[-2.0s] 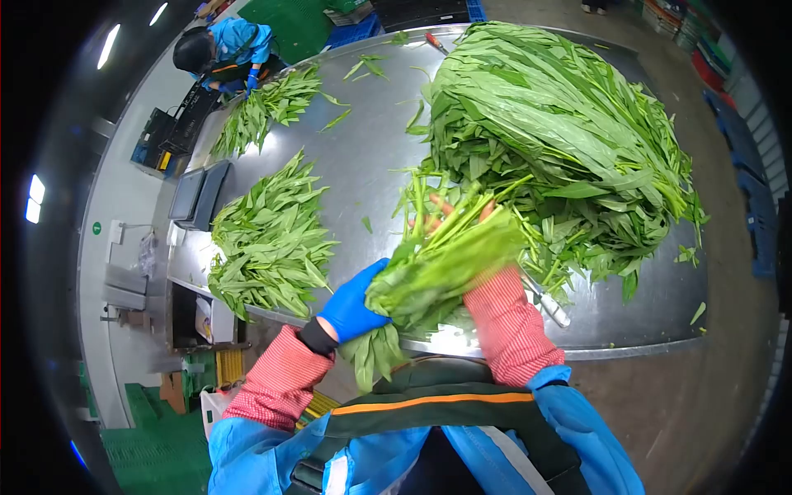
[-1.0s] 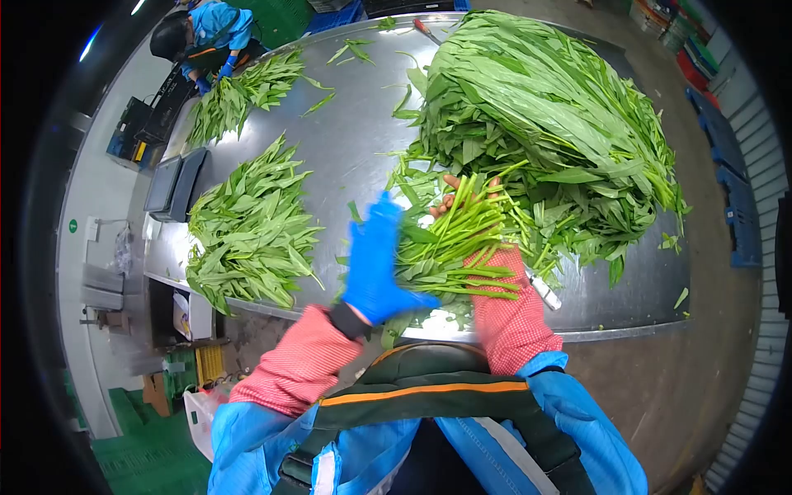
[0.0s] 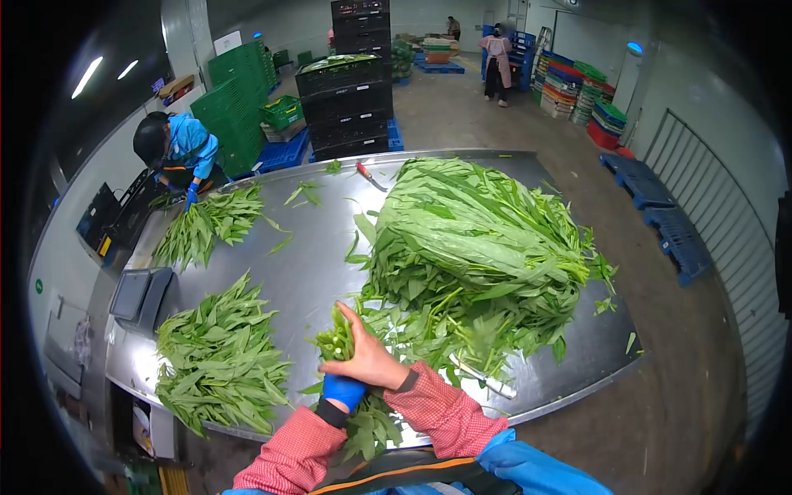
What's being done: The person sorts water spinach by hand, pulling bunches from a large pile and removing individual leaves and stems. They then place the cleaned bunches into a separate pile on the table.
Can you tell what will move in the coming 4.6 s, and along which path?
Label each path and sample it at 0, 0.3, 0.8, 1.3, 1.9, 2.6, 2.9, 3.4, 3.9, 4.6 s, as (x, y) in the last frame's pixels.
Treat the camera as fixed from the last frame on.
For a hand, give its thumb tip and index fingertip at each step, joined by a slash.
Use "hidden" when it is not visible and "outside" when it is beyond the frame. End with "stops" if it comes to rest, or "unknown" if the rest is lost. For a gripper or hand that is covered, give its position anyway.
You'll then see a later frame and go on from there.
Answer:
bunch of water spinach: (349, 377) (367, 342) (320, 311) (335, 378) (354, 385) (345, 389) stops
left hand: (355, 354)/(356, 337) (373, 397)/(342, 357) (298, 388)/(318, 380) (342, 419)/(363, 415) (370, 446)/(379, 436) (349, 443)/(362, 435) (354, 447)/(366, 441) (352, 450)/(359, 443) (342, 440)/(356, 431) (365, 445)/(381, 433)
right hand: (328, 364)/(340, 306) (352, 321)/(351, 290) (303, 388)/(295, 383) (360, 433)/(371, 422) (370, 426)/(370, 427) (375, 430)/(375, 434) (365, 435)/(368, 435) (367, 438)/(367, 435) (360, 425)/(363, 423) (389, 399)/(389, 410)

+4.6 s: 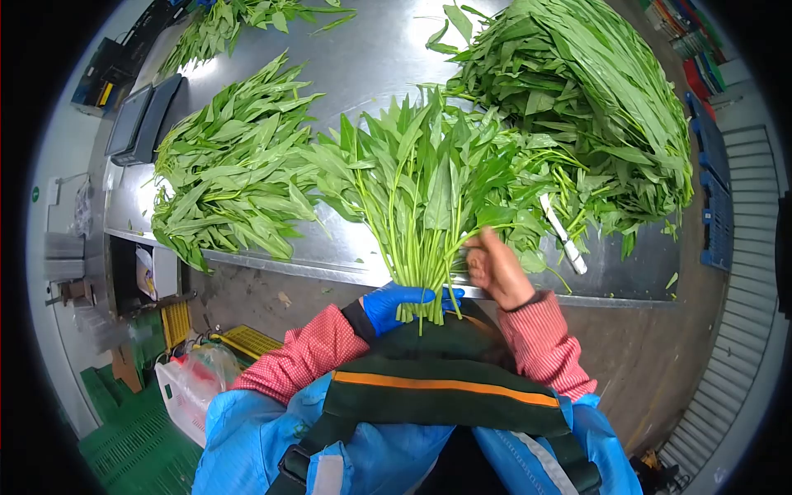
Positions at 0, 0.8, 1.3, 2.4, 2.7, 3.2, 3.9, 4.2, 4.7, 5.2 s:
bunch of water spinach: (417, 204) (407, 200) (401, 197) (252, 223) (162, 166) (307, 3) outside (244, 45) (214, 50) (214, 50)
single spinach leaf: hidden hidden (455, 220) (464, 186) (402, 209) (282, 156) (307, 145) (317, 147) (316, 154) (316, 160)
left hand: (432, 296)/(448, 279) (423, 293)/(432, 278) (423, 290)/(429, 270) (277, 260)/(267, 251) (260, 220)/(256, 206) (233, 97)/(243, 78) (186, 50)/(190, 45) (195, 87)/(200, 72) (202, 90)/(200, 69) (206, 77)/(204, 78)
right hand: (476, 236)/(471, 250) (431, 260)/(439, 264) (435, 251)/(445, 267) (453, 209)/(458, 220) (411, 241)/(417, 242) (297, 167)/(292, 180) (308, 158)/(303, 167) (314, 161)/(310, 171) unknown

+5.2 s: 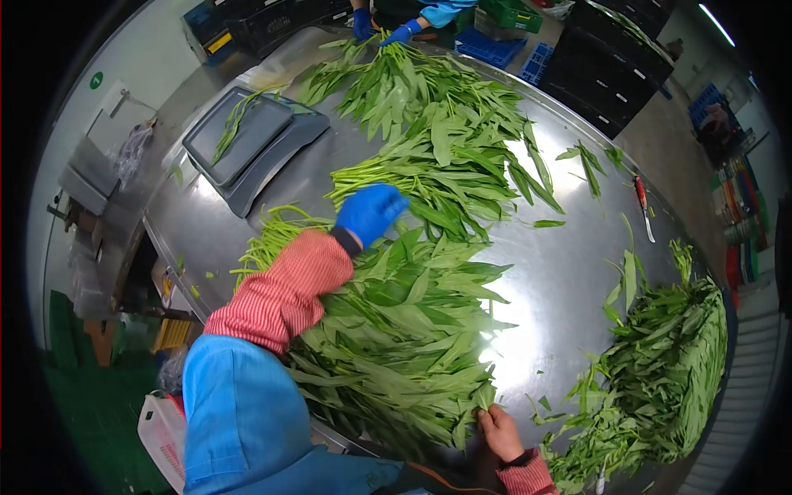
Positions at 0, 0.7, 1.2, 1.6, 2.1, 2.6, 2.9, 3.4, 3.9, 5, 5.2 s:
bunch of water spinach: (427, 179) (436, 174) (426, 168) (417, 158) (429, 171) (425, 169) (421, 167) (419, 165) (431, 167) (438, 169) (440, 170)
left hand: (407, 216)/(398, 209) (381, 191)/(374, 185) (372, 182)/(371, 162) (370, 177)/(372, 156) (391, 157)/(387, 146) (363, 151)/(361, 149) (362, 174)/(362, 162) (356, 161)/(354, 163) (362, 172)/(362, 165) stops
right hand: (481, 414)/(480, 416) (479, 409)/(478, 415) (466, 268)/(474, 269) (413, 194)/(423, 193) (520, 244)/(523, 245) (483, 245)/(489, 241) (409, 196)/(412, 191) (403, 214)/(408, 205) (366, 176)/(380, 177) (370, 169)/(373, 177) (397, 161)/(396, 165)

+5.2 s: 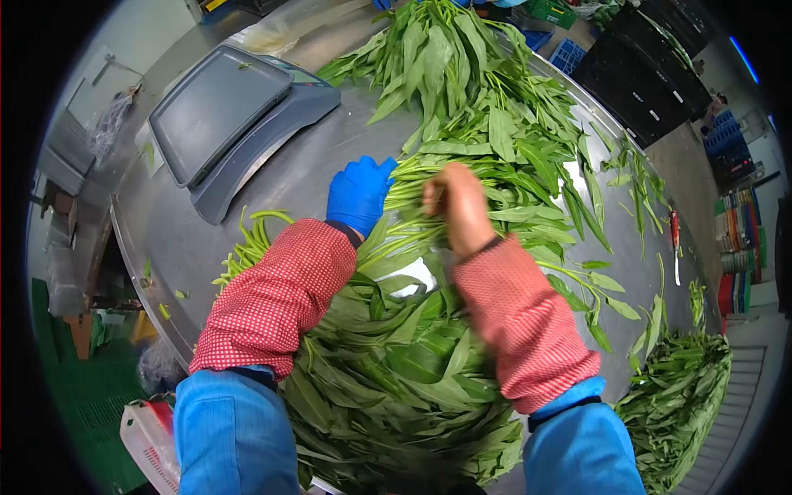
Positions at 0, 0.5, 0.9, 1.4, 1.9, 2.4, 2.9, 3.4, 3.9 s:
bunch of water spinach: hidden hidden hidden hidden hidden (686, 476) (677, 457) (686, 461) (701, 448)
left hand: (386, 182)/(390, 165) (385, 185)/(395, 163) (385, 186)/(396, 165) (390, 186)/(396, 163) (508, 214)/(532, 182) (594, 480)/(602, 466) outside outside outside
right hand: (444, 172)/(441, 179) (484, 170)/(484, 170) (484, 159)/(489, 163) (595, 322)/(606, 302) (554, 461)/(573, 446) outside (669, 490)/(689, 481) (680, 493)/(689, 483) (674, 491)/(681, 477)

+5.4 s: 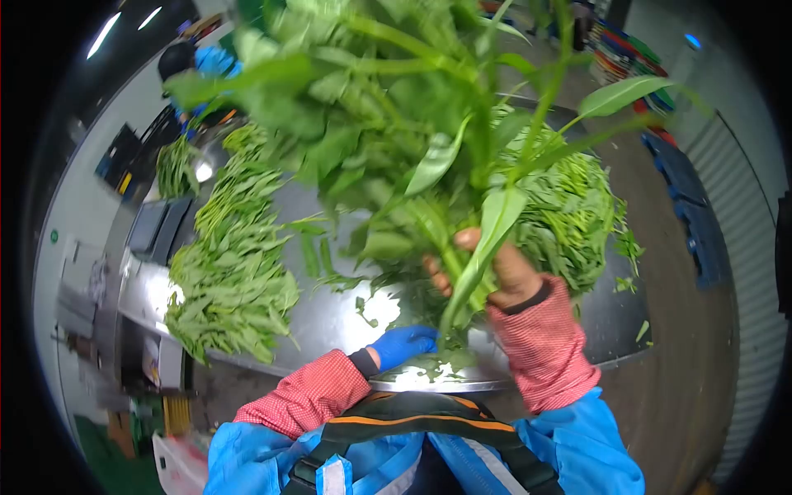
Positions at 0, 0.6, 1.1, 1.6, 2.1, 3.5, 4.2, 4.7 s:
bunch of water spinach: (408, 148) (342, 283) (366, 311) (374, 302) (383, 307) (365, 269) (387, 281) (377, 277)
white-handled knife: (495, 333) (495, 333) (495, 333) (485, 331) (463, 314) hidden (467, 306) (467, 306)
left hand: (431, 345)/(436, 336) (354, 348)/(367, 318) (389, 348)/(411, 322) (397, 300)/(400, 282) (405, 304)/(404, 283) (397, 258)/(399, 233) (378, 255)/(366, 232) (385, 329)/(352, 284)
right hand: (464, 237)/(436, 247) (386, 340)/(374, 348) (415, 335)/(405, 346) (497, 337)/(499, 332) (465, 337)/(467, 323) (471, 321)/(483, 301) (404, 289)/(386, 279) (390, 295)/(371, 289)

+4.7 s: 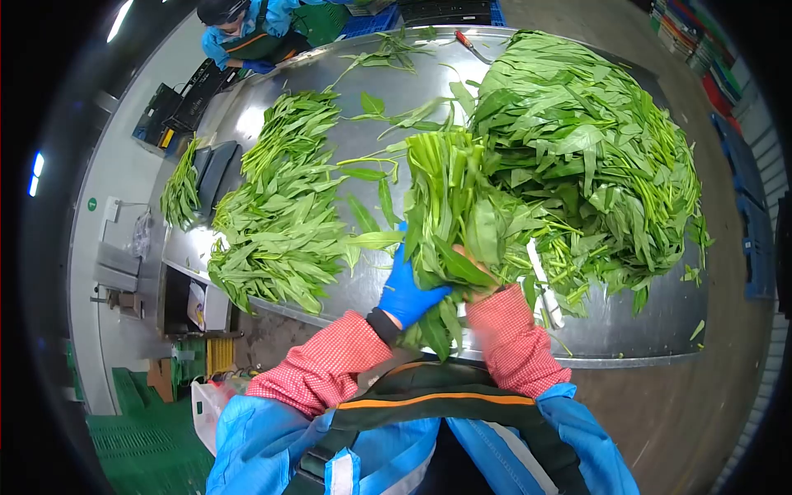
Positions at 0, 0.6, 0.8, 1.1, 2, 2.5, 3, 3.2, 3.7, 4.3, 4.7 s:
bunch of water spinach: (445, 229) (419, 231) (417, 236) (408, 236) (398, 246) (410, 262) (422, 264) (419, 264) (360, 238) (368, 262) (396, 256)
left hand: (450, 291)/(416, 236) (375, 245)/(390, 209) (379, 254)/(386, 210) (382, 260)/(373, 210) (372, 284)/(359, 236) (379, 294)/(371, 241) (380, 308)/(382, 271) (377, 316)/(383, 265) (346, 289)/(355, 265) (361, 306)/(374, 279) (366, 313)/(372, 271)
right hand: (459, 252)/(437, 242) (441, 320)/(439, 307) (517, 260)/(517, 243) (542, 228)/(537, 214) (560, 224)/(543, 207) (571, 191)/(557, 195) (500, 234)/(493, 233) (523, 229)/(516, 235) (478, 257)/(501, 199) (456, 261)/(452, 209) (542, 220)/(533, 217)

